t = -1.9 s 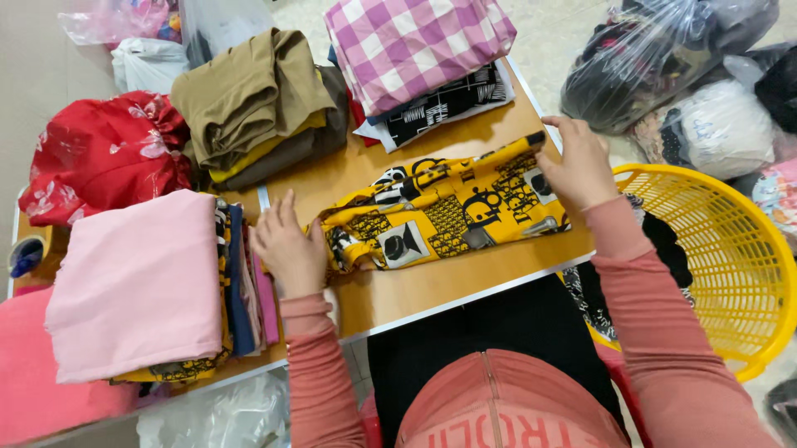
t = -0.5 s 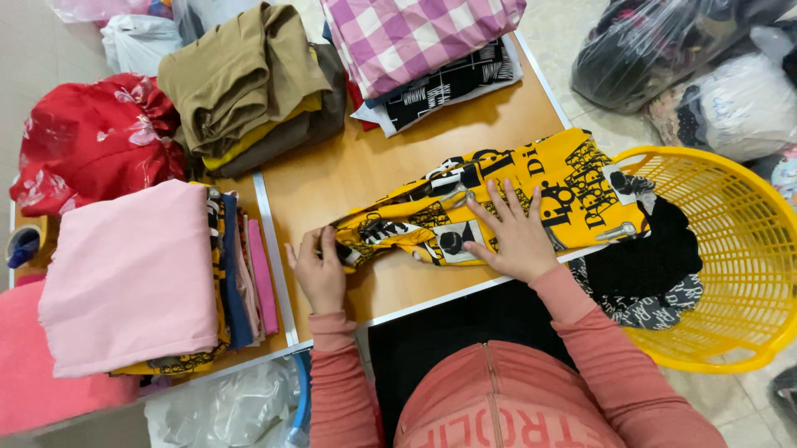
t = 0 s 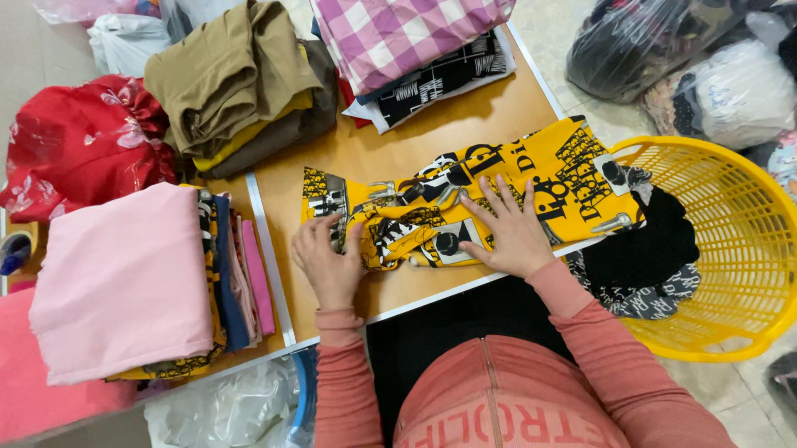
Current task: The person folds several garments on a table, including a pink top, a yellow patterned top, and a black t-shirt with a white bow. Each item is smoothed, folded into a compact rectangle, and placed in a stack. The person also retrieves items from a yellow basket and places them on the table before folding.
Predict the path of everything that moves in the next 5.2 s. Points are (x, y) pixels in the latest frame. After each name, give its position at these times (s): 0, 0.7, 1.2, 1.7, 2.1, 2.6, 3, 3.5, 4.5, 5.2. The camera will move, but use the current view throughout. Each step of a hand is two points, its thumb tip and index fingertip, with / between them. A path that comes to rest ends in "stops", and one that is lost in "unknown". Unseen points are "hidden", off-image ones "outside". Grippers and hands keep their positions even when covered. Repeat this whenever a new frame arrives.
left hand: (360, 229)/(337, 219) (338, 233)/(340, 230) (364, 256)/(333, 231) (357, 248)/(346, 234) (360, 257)/(349, 246) (400, 270)/(393, 268) (397, 277)/(391, 264) (339, 243)/(336, 246) (412, 287)/(398, 278) (388, 255)/(381, 259)

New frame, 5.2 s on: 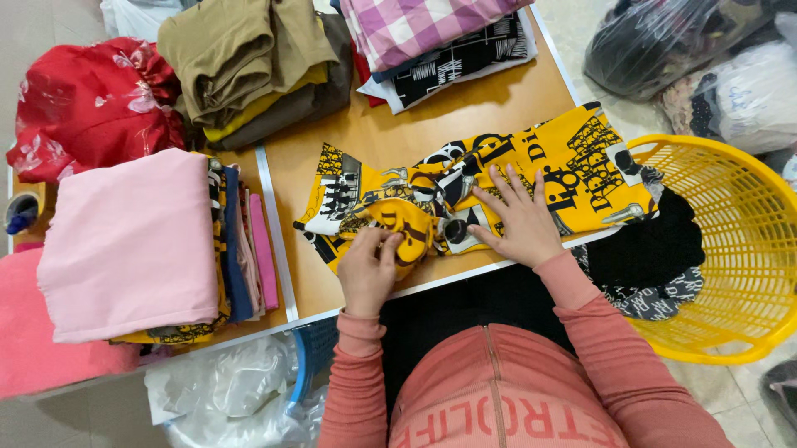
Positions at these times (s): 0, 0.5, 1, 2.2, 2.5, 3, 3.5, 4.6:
yellow and black patterned top: (476, 187) (475, 183) (473, 183) (473, 186) (473, 187) (470, 190) (470, 192) (450, 209)
left hand: (398, 236)/(390, 239) (302, 205)/(295, 198) (313, 187)/(307, 190) (296, 233)/(292, 236) (303, 225)/(299, 222) (365, 224)/(347, 206) (354, 260)/(347, 261) (304, 215)/(294, 213)
right hand: (471, 230)/(474, 187) (471, 235)/(471, 185) (470, 235)/(472, 186) (470, 240)/(474, 184) (470, 238)/(474, 184) (471, 239)/(473, 185) (469, 240)/(472, 187) (443, 266)/(443, 205)

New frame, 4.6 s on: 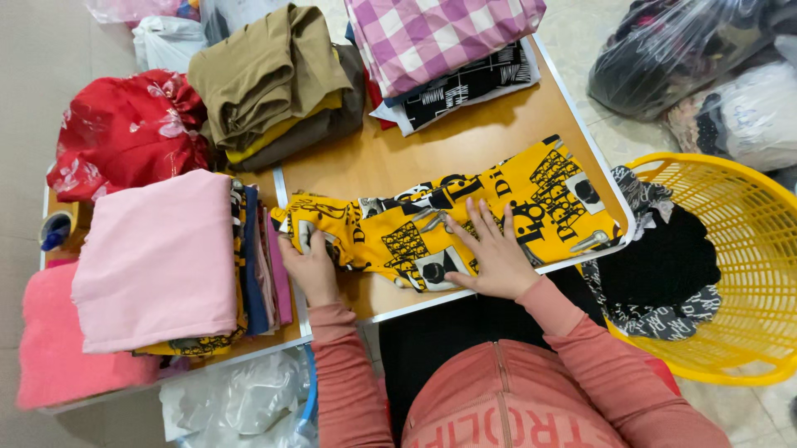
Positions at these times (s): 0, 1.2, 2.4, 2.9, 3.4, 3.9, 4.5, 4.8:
yellow and black patterned top: (455, 221) (482, 217) (478, 199) (476, 208) (456, 226) (454, 223) (460, 224) (452, 224)
left hand: (315, 228)/(306, 226) (381, 232)/(374, 233) (528, 202)/(521, 180) (490, 239)/(477, 200) (442, 251)/(446, 229) (490, 231)/(486, 226) (487, 252)/(482, 232) (477, 256)/(460, 221)
right hand: (448, 277)/(448, 217) (460, 266)/(455, 243) (547, 202)/(548, 184) (521, 214)/(529, 193) (518, 221)/(522, 203) (505, 239)/(508, 204) (527, 212)/(528, 194) (463, 184)/(462, 167)

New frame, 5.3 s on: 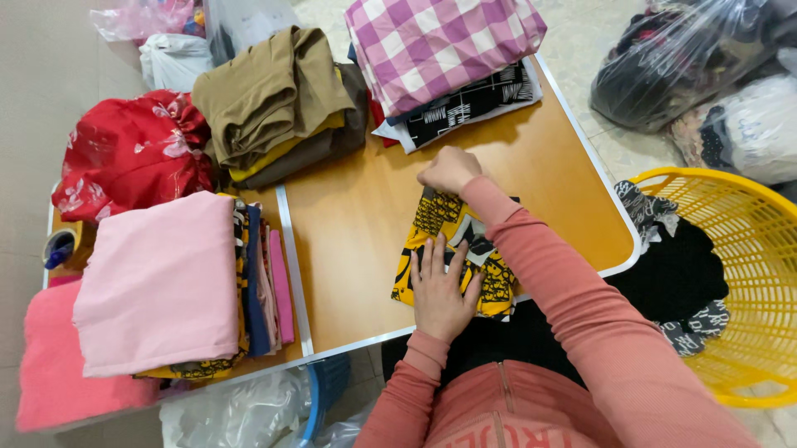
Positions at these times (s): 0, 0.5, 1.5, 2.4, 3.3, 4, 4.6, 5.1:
yellow and black patterned top: (457, 246) (454, 248) (441, 232) (437, 233) (420, 228) (389, 223) (287, 140) (246, 86)
left hand: (481, 275)/(464, 242) (478, 282)/(457, 243) (445, 269)/(429, 239) (413, 249)/(375, 240) (399, 241)/(357, 228) (357, 230)/(339, 218) (248, 159)/(217, 148) (251, 103)/(225, 89)
right hand: (422, 178)/(435, 178) (456, 169)/(471, 175) (483, 236)/(497, 209) (472, 247)/(485, 221) (446, 232)/(464, 212) (408, 225)/(417, 204) (314, 141)/(315, 117) (268, 109)/(259, 75)

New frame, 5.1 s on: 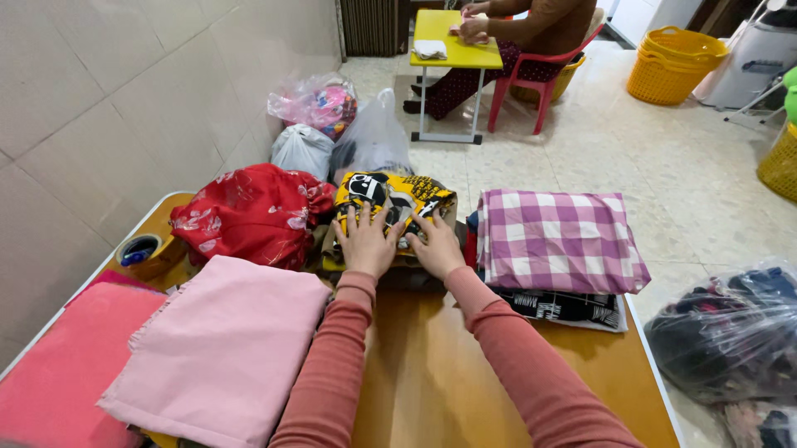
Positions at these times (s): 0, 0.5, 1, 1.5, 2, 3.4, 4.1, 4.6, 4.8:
left hand: (399, 224)/(382, 204) (413, 284)/(391, 251) (466, 397)/(451, 361) (523, 437)/(515, 396) outside outside outside outside outside
right hand: (408, 234)/(415, 206) (427, 304)/(442, 262) (507, 418)/(519, 382) outside/(614, 432) outside outside outside outside outside

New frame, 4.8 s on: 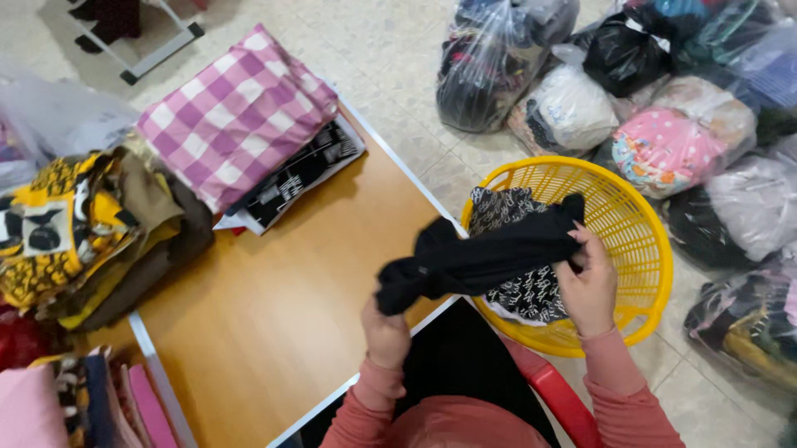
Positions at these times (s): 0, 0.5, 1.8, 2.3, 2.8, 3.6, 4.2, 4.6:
black t-shirt with white bow: (483, 255) (336, 258) (343, 284) (340, 290) (332, 298) (333, 315) (331, 313) (324, 315)
left hand: (399, 292)/(413, 281) (262, 362)/(262, 356) (294, 339)/(280, 326) (275, 356)/(258, 354) (216, 379)/(215, 374) (326, 351)/(318, 326) (265, 371)/(255, 365) (220, 367)/(221, 350)
right hand: (554, 258)/(566, 236) (385, 330)/(381, 305) (371, 349)/(364, 334) (415, 293)/(416, 284) (447, 261)/(448, 249) (362, 384)/(357, 383) (427, 282)/(427, 248) (416, 248)/(414, 233)

